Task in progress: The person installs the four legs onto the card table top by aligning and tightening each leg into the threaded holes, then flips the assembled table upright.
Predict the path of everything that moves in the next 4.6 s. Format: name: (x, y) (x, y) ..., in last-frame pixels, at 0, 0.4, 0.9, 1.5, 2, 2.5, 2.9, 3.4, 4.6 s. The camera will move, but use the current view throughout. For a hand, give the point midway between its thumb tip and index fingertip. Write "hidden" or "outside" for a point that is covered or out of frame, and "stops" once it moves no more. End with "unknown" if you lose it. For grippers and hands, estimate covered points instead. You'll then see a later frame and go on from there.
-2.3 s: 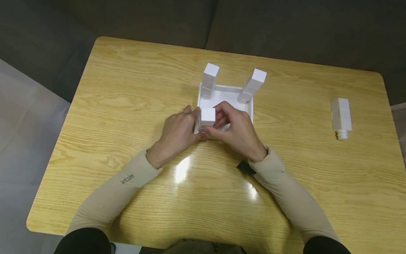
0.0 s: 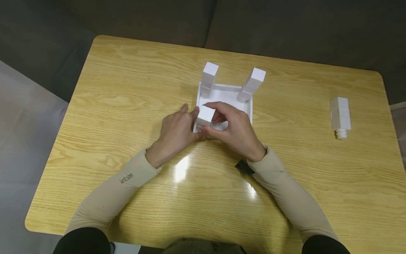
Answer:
left hand: (208, 121) (209, 121) (209, 122) (208, 124) (208, 127) (208, 125) (207, 130) (208, 125) (208, 124)
right hand: (210, 120) (214, 125) (215, 125) (239, 116) (267, 109) (276, 105) (284, 103) (296, 101) (324, 99)

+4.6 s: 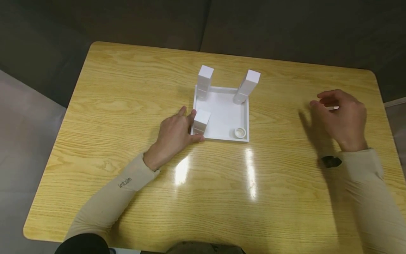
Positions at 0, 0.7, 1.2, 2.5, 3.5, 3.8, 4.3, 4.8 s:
white table leg: (335, 116) (335, 116) (335, 115) (332, 109) (321, 103) (319, 102) (315, 101) (310, 104)
right hand: (319, 99) (335, 102) (338, 106) (339, 100) (328, 92) (325, 92) (321, 92) (317, 95)

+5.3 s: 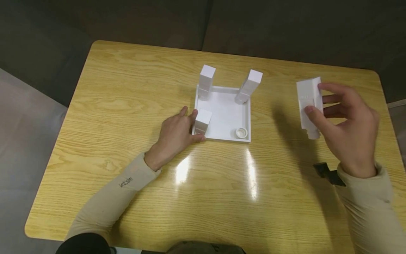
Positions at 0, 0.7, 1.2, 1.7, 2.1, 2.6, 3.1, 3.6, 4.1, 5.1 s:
white table leg: (310, 107) (297, 112) (286, 112) (278, 112) (277, 109) (270, 114) (257, 122) (255, 123) (254, 122) (251, 124)
right hand: (317, 98) (305, 105) (297, 105) (287, 103) (286, 107) (279, 115) (266, 122) (262, 124) (262, 122) (251, 126)

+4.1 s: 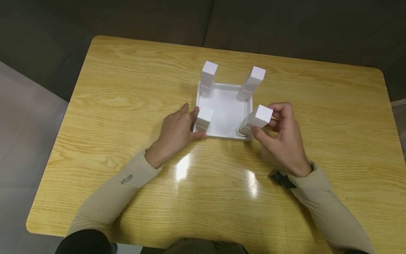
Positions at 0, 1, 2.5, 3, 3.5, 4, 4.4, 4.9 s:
right hand: (264, 120) (253, 124) (256, 125) (258, 127) stops

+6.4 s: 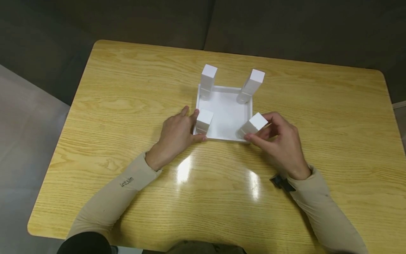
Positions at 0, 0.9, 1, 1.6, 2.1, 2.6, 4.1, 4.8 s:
white square table top: (224, 114) (224, 114) (224, 114) (224, 114) (224, 114) (224, 114) (227, 123) (231, 126)
white table leg: (204, 121) (204, 121) (204, 121) (204, 121) (204, 121) (204, 121) (204, 116) (207, 105)
white table leg: (253, 125) (252, 125) (252, 125) (253, 125) (253, 125) (252, 125) (256, 122) (263, 109)
left hand: (208, 126) (208, 127) (208, 127) (208, 126) (208, 127) (208, 126) (210, 135) (208, 133)
right hand: (257, 130) (258, 129) (259, 130) (260, 132) (258, 130) (255, 136) (256, 143) (266, 140)

